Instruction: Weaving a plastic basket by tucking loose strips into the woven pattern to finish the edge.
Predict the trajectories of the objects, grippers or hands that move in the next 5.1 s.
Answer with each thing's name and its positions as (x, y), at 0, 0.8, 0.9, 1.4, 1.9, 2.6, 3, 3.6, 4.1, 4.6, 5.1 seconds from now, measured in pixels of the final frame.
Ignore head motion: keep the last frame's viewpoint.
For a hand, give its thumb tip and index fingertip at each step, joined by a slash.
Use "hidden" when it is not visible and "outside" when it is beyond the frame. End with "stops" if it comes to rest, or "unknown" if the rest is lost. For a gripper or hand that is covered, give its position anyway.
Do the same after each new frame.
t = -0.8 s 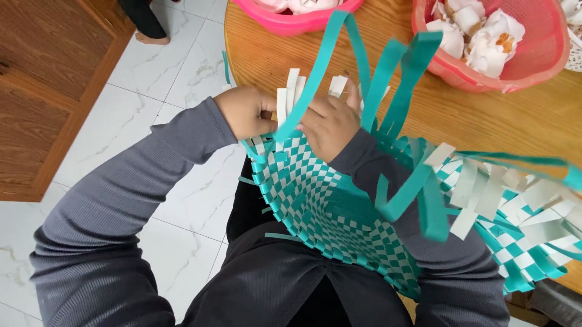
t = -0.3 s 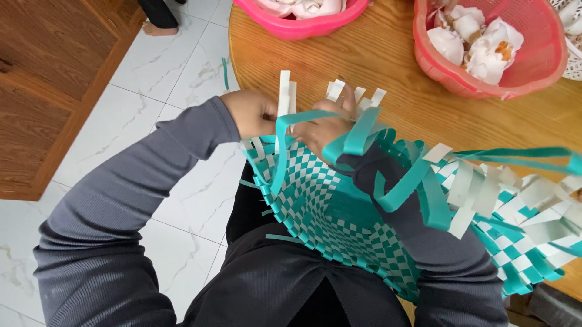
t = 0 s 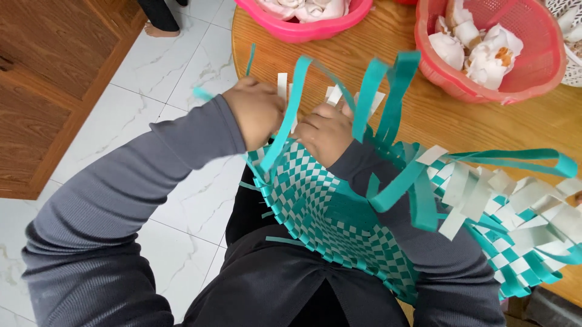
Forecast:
left hand: (274, 128)/(274, 124) (284, 117)/(292, 115) (283, 117)/(295, 123) (283, 130)/(265, 130) (299, 88)/(295, 86) (280, 125)/(296, 105) (291, 151)/(285, 166) (289, 142)/(282, 142) (299, 146)/(282, 142) (286, 159)/(274, 157) (278, 148)/(274, 144)
right hand: (292, 130)/(296, 125) (298, 132)/(302, 133) (303, 132)/(310, 136) (293, 127)/(305, 128) (300, 121)/(304, 112) (298, 117)/(308, 121) (301, 121)/(306, 129) (302, 132)/(299, 133) (303, 140)/(303, 138) (299, 134)/(301, 132) (300, 133)/(304, 131)

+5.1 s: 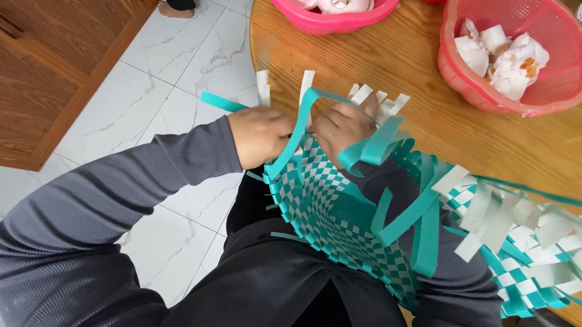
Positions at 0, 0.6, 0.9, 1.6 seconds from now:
left hand: (293, 143)/(289, 139) (295, 115)/(298, 112) (288, 110)/(301, 111) (294, 123)/(291, 123)

